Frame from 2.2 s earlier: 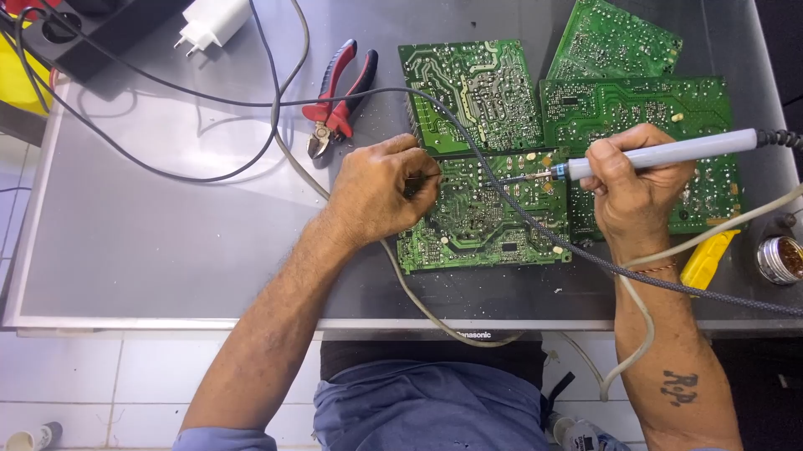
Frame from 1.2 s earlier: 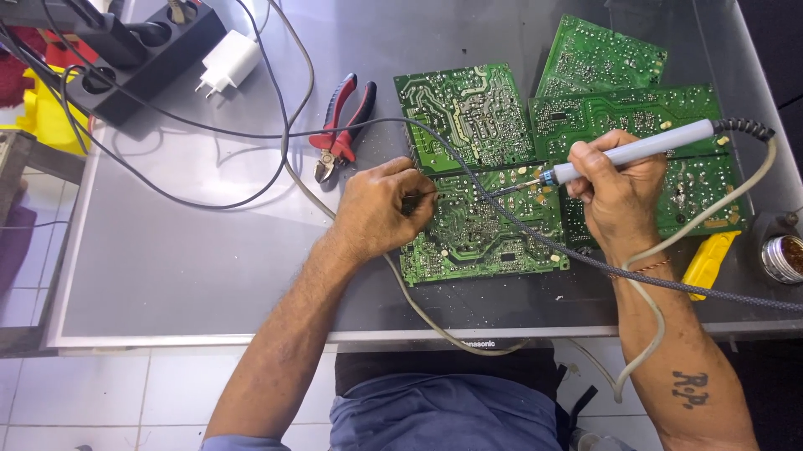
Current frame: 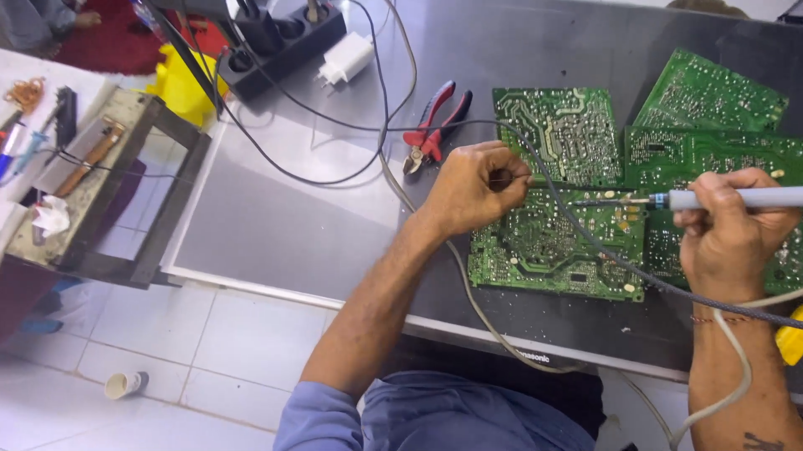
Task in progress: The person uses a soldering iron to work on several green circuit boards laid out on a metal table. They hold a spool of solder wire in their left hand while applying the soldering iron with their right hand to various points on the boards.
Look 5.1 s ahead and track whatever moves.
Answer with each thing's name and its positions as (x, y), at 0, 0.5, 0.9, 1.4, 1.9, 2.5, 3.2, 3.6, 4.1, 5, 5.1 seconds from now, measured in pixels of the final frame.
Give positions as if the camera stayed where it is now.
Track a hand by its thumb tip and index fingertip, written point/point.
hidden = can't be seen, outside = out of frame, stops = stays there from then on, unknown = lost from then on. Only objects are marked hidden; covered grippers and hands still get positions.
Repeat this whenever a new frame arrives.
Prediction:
grey-handled soldering iron: (715, 199) (733, 199) (715, 199) (719, 200) (720, 201) (718, 200) (692, 208) stops
thin solder wire: (536, 180) (535, 187) (535, 188) (535, 187) (536, 188) (535, 188) (524, 205) (521, 200) stops
left hand: (522, 182)/(520, 188) (516, 192)/(520, 195) (515, 192)/(520, 198) (518, 191)/(520, 196) (523, 193)/(522, 193) (523, 193)/(522, 193) (502, 206)/(512, 212) (497, 199)/(505, 207) stops
right hand: (702, 181)/(714, 199) (696, 182)/(700, 198) (683, 182)/(684, 198) (687, 182)/(690, 197) (676, 183)/(677, 194) (674, 183)/(677, 196) (655, 190)/(656, 199) stops

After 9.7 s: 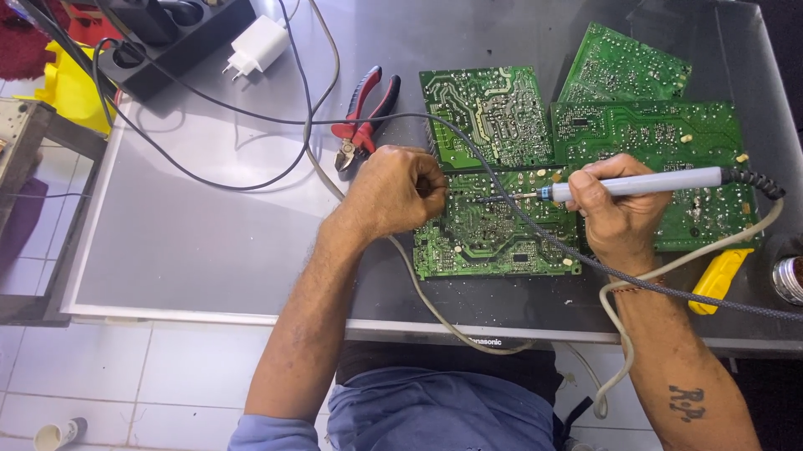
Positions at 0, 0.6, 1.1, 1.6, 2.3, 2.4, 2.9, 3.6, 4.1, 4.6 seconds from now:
grey-handled soldering iron: (610, 187) (613, 187) (612, 187) (613, 186) (610, 188) (610, 187) (621, 184) (645, 173) (648, 171) (626, 176)
thin solder wire: (453, 192) (454, 192) (453, 192) (450, 190) (451, 191) (451, 190) (449, 187) (439, 169) (409, 227) (445, 164)
left hand: (428, 195)/(437, 203) (428, 195)/(436, 201) (429, 193)/(436, 200) (427, 192)/(432, 200) (426, 192)/(433, 201) (427, 192)/(432, 201) (427, 190)/(434, 199) (434, 175)/(432, 183) (400, 229)/(392, 240) (439, 165)/(433, 176)
right hand: (579, 173)/(579, 182) (581, 172)/(583, 181) (581, 174)/(582, 181) (580, 172)/(583, 181) (580, 175)/(580, 183) (580, 174)/(582, 184) (589, 170)/(589, 178) (620, 156)/(621, 168) (616, 155)/(617, 165) (597, 163)/(596, 169)

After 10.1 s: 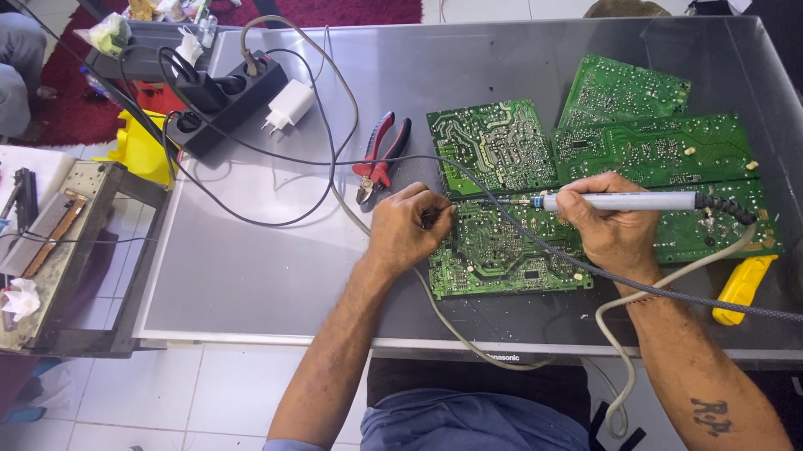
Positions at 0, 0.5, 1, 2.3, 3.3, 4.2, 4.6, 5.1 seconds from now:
right hand: (563, 193)/(566, 193) (568, 192)/(571, 193) (563, 193)/(568, 194) (572, 180)/(576, 182) stops

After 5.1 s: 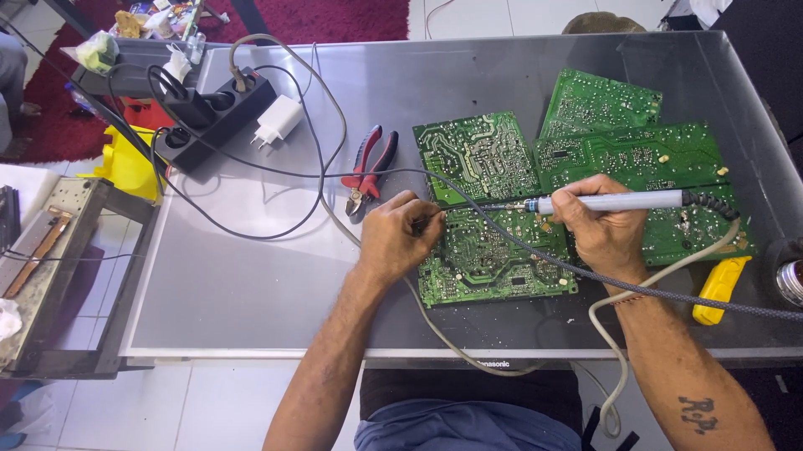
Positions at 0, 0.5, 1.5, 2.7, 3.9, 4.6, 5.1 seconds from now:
grey-handled soldering iron: (583, 203) (610, 194) (622, 195) (607, 196) stops
thin solder wire: (449, 210) (424, 197) (439, 206) (476, 205) stops
left hand: (438, 221)/(435, 220) (417, 202)/(410, 211) (431, 212)/(424, 220) (466, 213)/(462, 211) stops
right hand: (552, 187)/(556, 193) (587, 181)/(590, 187) (604, 178)/(604, 187) (576, 179)/(581, 189) stops

